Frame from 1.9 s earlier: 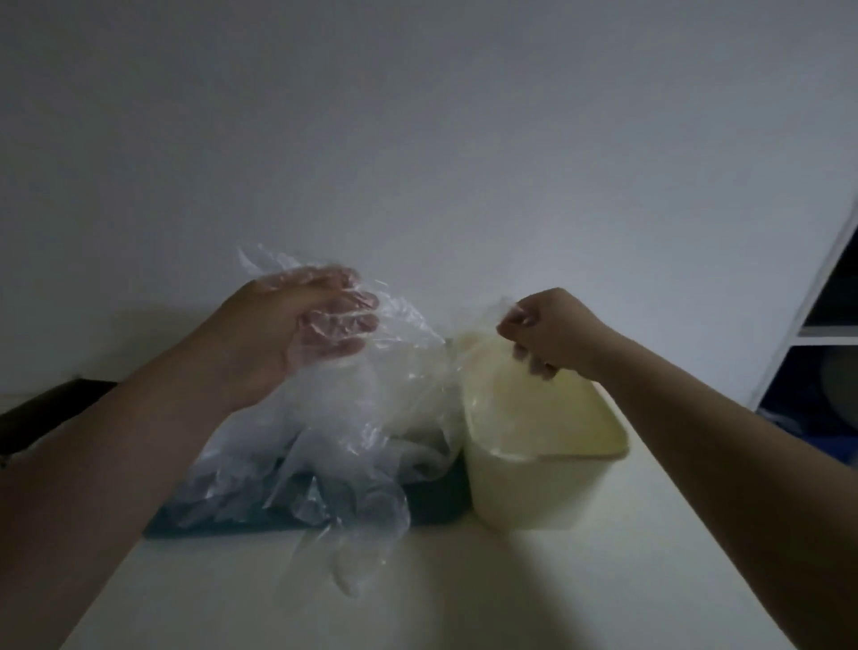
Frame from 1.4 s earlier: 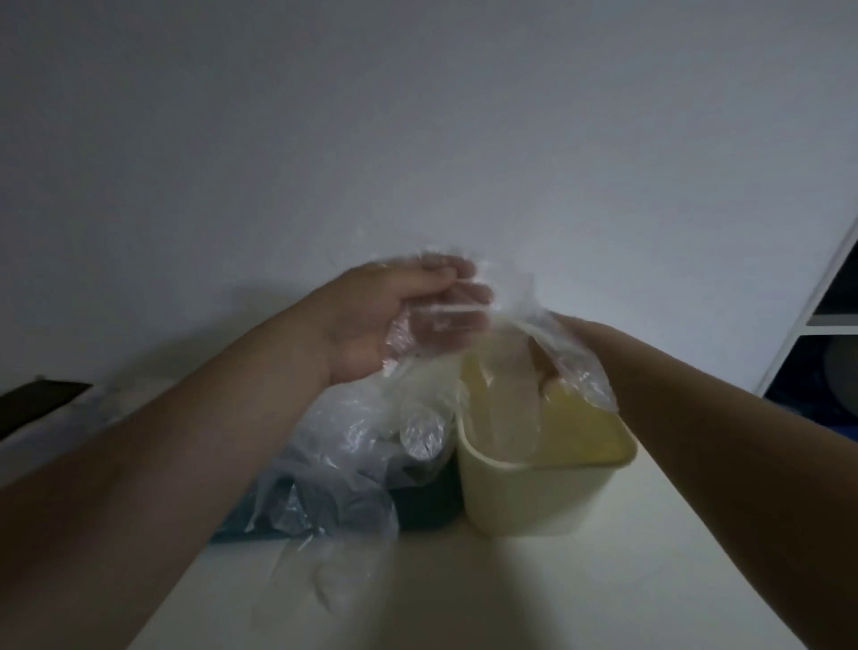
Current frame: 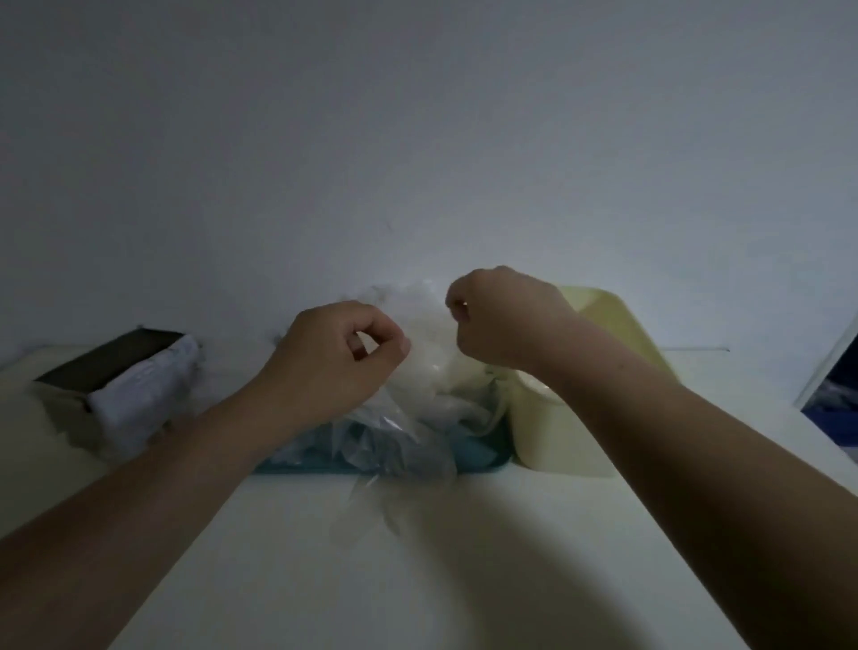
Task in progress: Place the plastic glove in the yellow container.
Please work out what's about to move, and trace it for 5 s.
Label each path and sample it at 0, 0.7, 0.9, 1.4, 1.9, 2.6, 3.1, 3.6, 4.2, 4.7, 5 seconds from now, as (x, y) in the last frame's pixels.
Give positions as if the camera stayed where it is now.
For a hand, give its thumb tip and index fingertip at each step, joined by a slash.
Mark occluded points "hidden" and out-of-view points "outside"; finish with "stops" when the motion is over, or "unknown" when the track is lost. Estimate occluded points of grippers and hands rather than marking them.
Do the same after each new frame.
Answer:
clear plastic glove: (395, 449) (336, 397) (316, 399) (257, 348) (312, 407) (336, 460) (279, 442) (307, 443) (315, 411) (316, 334) (388, 394)
clear plastic glove: hidden hidden hidden hidden hidden (273, 392) (248, 386) (267, 396) (276, 379) (300, 354) (312, 354)
left hand: (409, 342)/(404, 341) (315, 366)/(316, 376) (308, 356)/(314, 359) (222, 325)/(237, 324) (287, 381)/(305, 377) (257, 390)/(261, 384) (237, 328)/(222, 347) (269, 373)/(265, 348) (230, 338)/(237, 336) (247, 308)/(295, 358) (279, 314)/(287, 314)
right hand: (474, 318)/(460, 326) (353, 382)/(369, 395) (338, 340)/(345, 349) (340, 321)/(351, 352) (333, 346)/(323, 362) (330, 384)/(328, 400) (292, 379)/(283, 385) (311, 366)/(327, 379) (349, 350)/(342, 352) (383, 296)/(387, 298) (418, 320)/(409, 329)

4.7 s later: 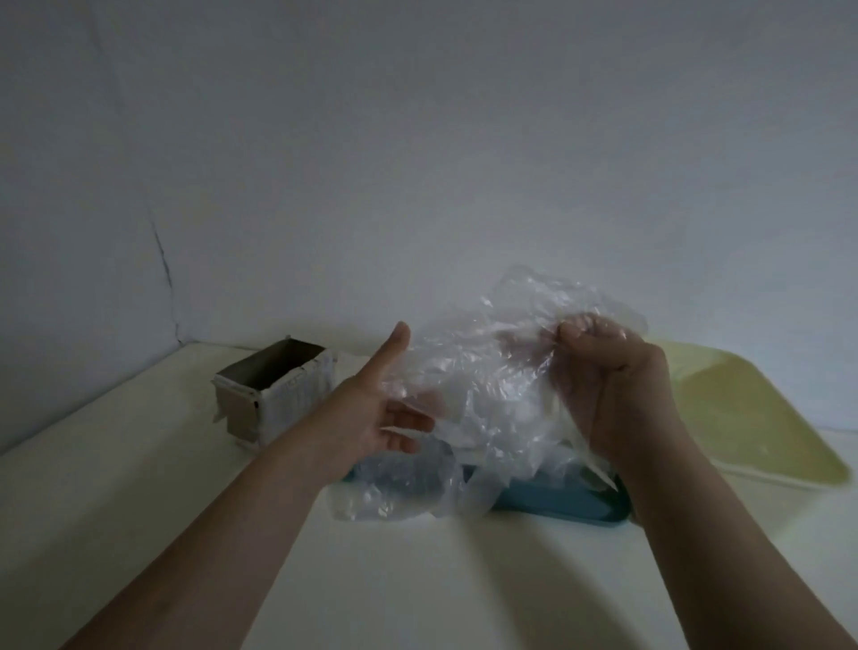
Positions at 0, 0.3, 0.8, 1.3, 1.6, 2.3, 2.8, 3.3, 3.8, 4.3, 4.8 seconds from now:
clear plastic glove: (503, 369) (548, 429) (717, 399) hidden hidden hidden hidden hidden hidden hidden hidden
clear plastic glove: (463, 382) (469, 383) (574, 343) (715, 392) (691, 410) hidden hidden hidden hidden hidden hidden
clear plastic glove: hidden hidden hidden hidden hidden (380, 484) (380, 484) (404, 480) (420, 421) (387, 411) (434, 484)
left hand: (425, 336)/(437, 383) (450, 344)/(456, 345) (564, 289)/(580, 296) (689, 331)/(690, 323) (691, 350)/(680, 338) (589, 344)/(594, 333) (390, 454)/(364, 445) (402, 452)/(398, 448) (377, 369)/(379, 368) (351, 358)/(349, 362) (377, 367)/(376, 371)
right hand: (554, 340)/(561, 343) (566, 364)/(556, 371) (712, 351)/(719, 363) (766, 309)/(767, 286) (695, 399)/(685, 368) (683, 411)/(656, 378) (429, 449)/(424, 435) (406, 458)/(404, 413) (423, 385)/(433, 401) (477, 330)/(507, 337) (399, 420)/(403, 421)

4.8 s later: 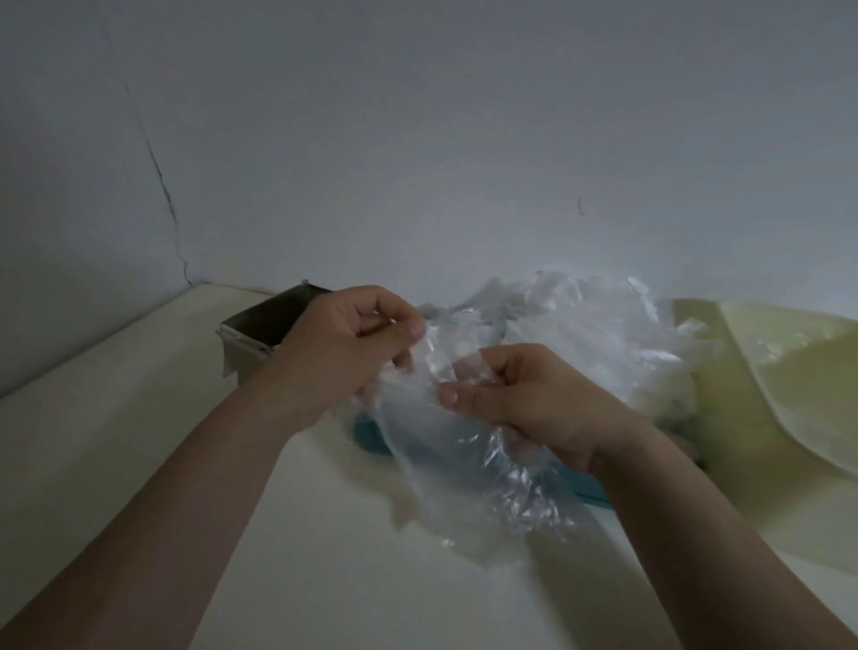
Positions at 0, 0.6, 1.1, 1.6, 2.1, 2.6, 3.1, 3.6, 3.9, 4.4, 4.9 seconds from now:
clear plastic glove: (469, 456) (504, 478) (497, 458) (517, 442) (508, 465) (507, 413) (634, 380) (753, 388) hidden hidden hidden
clear plastic glove: hidden (430, 366) (441, 379) (455, 375) (439, 406) (455, 394) (473, 343) (758, 271) outside (829, 398) hidden
left hand: (414, 325)/(413, 331) (410, 356)/(409, 363) (444, 333)/(444, 336) (408, 324)/(419, 324) (434, 369)/(442, 363) (445, 333)/(459, 340) (483, 271)/(485, 275) (744, 138)/(816, 138) (829, 273)/outside (775, 283)/(759, 251) (678, 354)/(681, 356)
right hand: (443, 395)/(447, 395) (458, 412)/(478, 418) (464, 392)/(471, 394) (505, 360)/(507, 364) (467, 398)/(462, 392) (505, 329)/(506, 349) (679, 278)/(680, 316) (846, 326)/outside outside (785, 405)/(759, 356) (781, 381)/(760, 373)

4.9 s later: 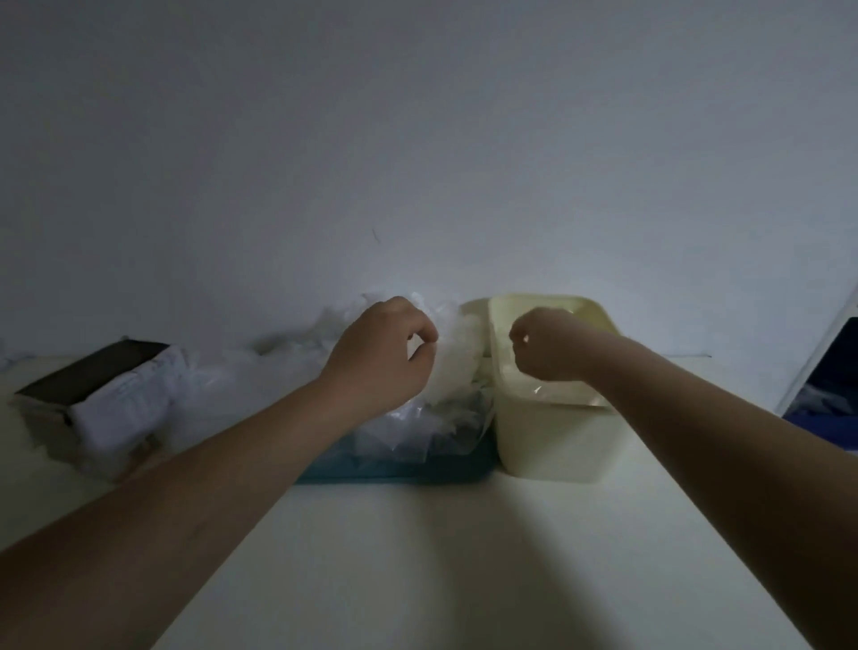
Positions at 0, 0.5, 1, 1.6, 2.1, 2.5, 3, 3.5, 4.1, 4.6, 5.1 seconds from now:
clear plastic glove: hidden hidden hidden hidden hidden (206, 393) (218, 387) (173, 335) (198, 366) (174, 364) (235, 423)
teal tray: (369, 456) (348, 452) (310, 454) stops
small cardboard box: (105, 406) (105, 406) (69, 412) (72, 402) stops
left hand: (433, 342)/(439, 343) (352, 477)/(329, 479) (301, 468)/(273, 479) (195, 411)/(206, 382) (175, 378)/(185, 396) (205, 384)/(214, 363) (206, 380)/(215, 390) (153, 311)/(159, 318) (121, 301)/(186, 319) (114, 309)/(118, 313) (179, 333)/(201, 354)
right hand: (519, 349)/(515, 346) (464, 370)/(465, 363) (373, 330)/(383, 307) (322, 389)/(330, 349) (216, 441)/(234, 385) (218, 409)/(229, 367) (231, 411)/(252, 353) (175, 376)/(255, 288) (245, 351)/(255, 352) (251, 362)/(279, 366) (239, 380)/(238, 390)

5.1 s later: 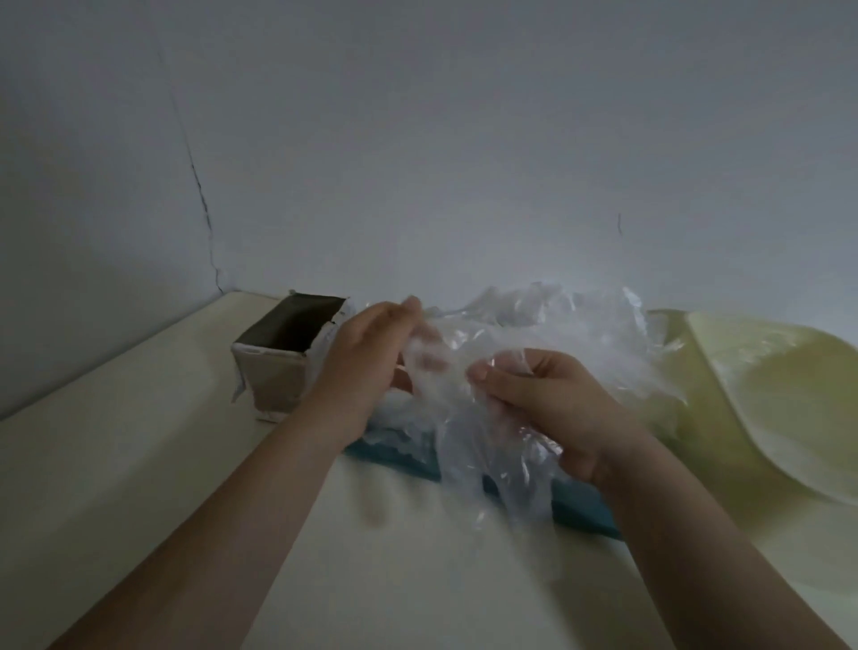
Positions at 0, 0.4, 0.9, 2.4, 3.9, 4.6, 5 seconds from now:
clear plastic glove: (489, 436) (520, 463) (490, 439) (729, 496) outside hidden hidden
clear plastic glove: hidden (439, 370) (438, 366) (590, 416) (784, 371) hidden hidden
clear plastic glove: hidden hidden hidden hidden hidden (602, 366) (581, 330)
left hand: (414, 307)/(429, 334) (417, 397)/(425, 386) (445, 332)/(436, 351) (543, 264)/(563, 300) (759, 306)/(744, 283) (600, 333)/(599, 338) (536, 297)/(520, 330)
right hand: (474, 376)/(472, 387) (498, 426)/(477, 426) (450, 404)/(446, 399) (659, 367)/(651, 375) (751, 412)/(728, 363) (696, 350)/(676, 307) (578, 343)/(594, 313)

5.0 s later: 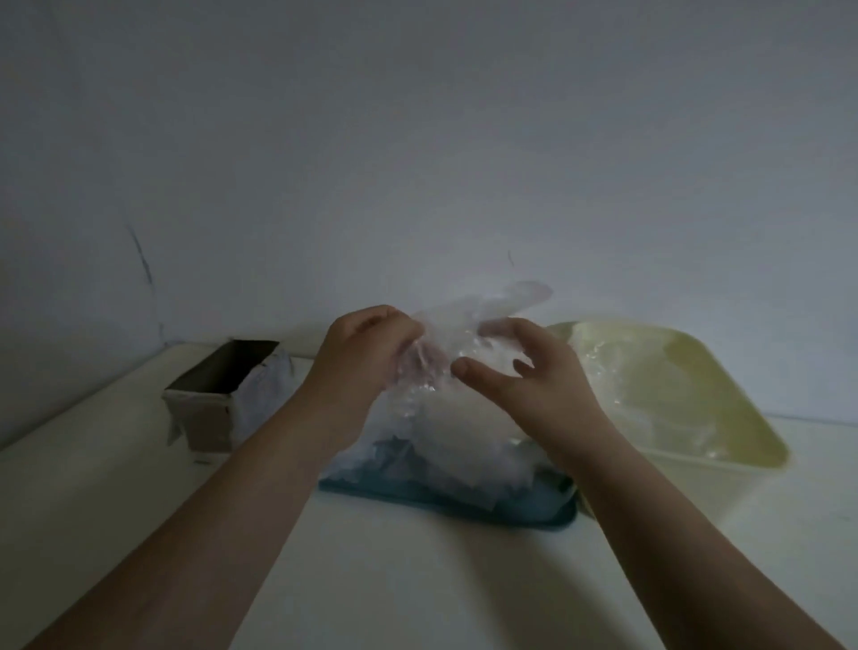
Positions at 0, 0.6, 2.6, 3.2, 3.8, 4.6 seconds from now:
clear plastic glove: (456, 348) (400, 399) (400, 474) (438, 443) (395, 457) (678, 406)
clear plastic glove: hidden hidden (352, 431) (372, 425) (361, 391) (532, 296)
left hand: (416, 325)/(409, 353) (385, 366)/(382, 360) (357, 398)/(372, 410) (347, 355)/(370, 363) (361, 335)/(387, 338) (517, 249)/(538, 249)
right hand: (454, 359)/(472, 334) (435, 457)/(460, 482) (378, 440)/(385, 447) (420, 381)/(415, 390) (378, 424)/(364, 426) (666, 333)/(666, 343)

